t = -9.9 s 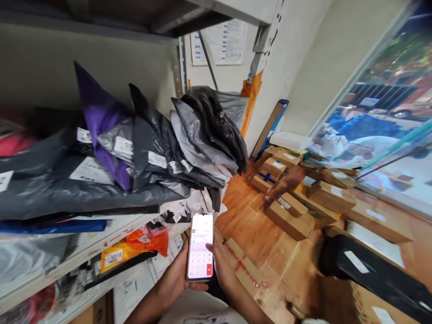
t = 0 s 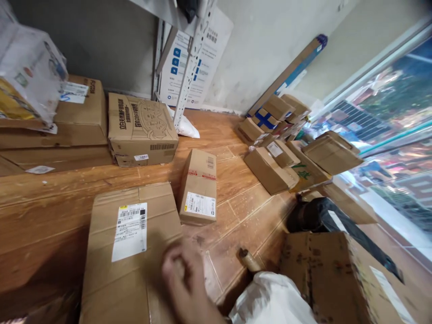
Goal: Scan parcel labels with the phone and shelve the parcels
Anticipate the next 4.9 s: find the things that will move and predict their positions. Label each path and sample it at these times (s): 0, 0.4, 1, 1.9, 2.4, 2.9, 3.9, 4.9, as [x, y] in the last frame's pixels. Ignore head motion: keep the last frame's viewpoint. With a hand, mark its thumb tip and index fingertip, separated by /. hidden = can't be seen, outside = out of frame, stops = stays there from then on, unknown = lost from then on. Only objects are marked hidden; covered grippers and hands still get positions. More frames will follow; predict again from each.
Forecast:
smartphone: hidden [170, 277] [219, 236] [216, 229] [189, 259] [193, 256] [226, 241] [214, 238]
right hand: [166, 258]/[162, 259] [182, 276]/[174, 274] [230, 253]/[231, 224] [220, 248]/[230, 220] [201, 260]/[193, 253] [198, 282]/[202, 245] [228, 255]/[256, 225] [231, 265]/[235, 235]

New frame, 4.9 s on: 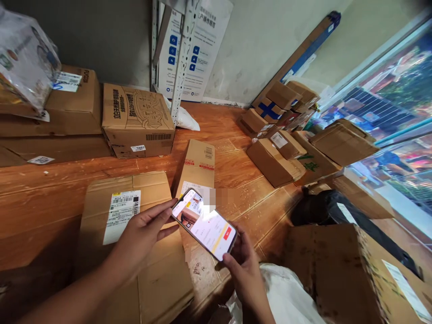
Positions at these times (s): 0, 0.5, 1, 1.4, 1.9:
smartphone: [205, 224] [174, 256] [170, 256] stops
left hand: [174, 207]/[177, 201] [170, 201]/[172, 201] [165, 200]/[169, 200] stops
right hand: [222, 252]/[230, 224] [185, 280]/[179, 239] [174, 291]/[177, 241] [172, 294]/[174, 242] [171, 290]/[174, 241]

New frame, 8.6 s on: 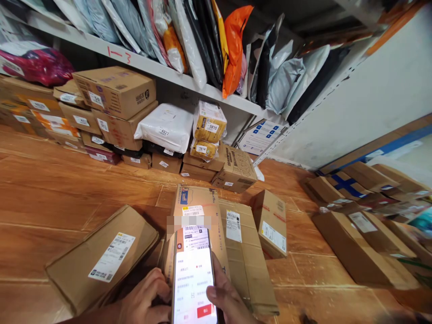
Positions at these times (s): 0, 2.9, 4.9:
smartphone: [194, 277] [113, 275] hidden
left hand: outside/[173, 314] [75, 302]/[82, 301] unknown
right hand: [208, 291]/[192, 252] [126, 263]/[131, 254] unknown

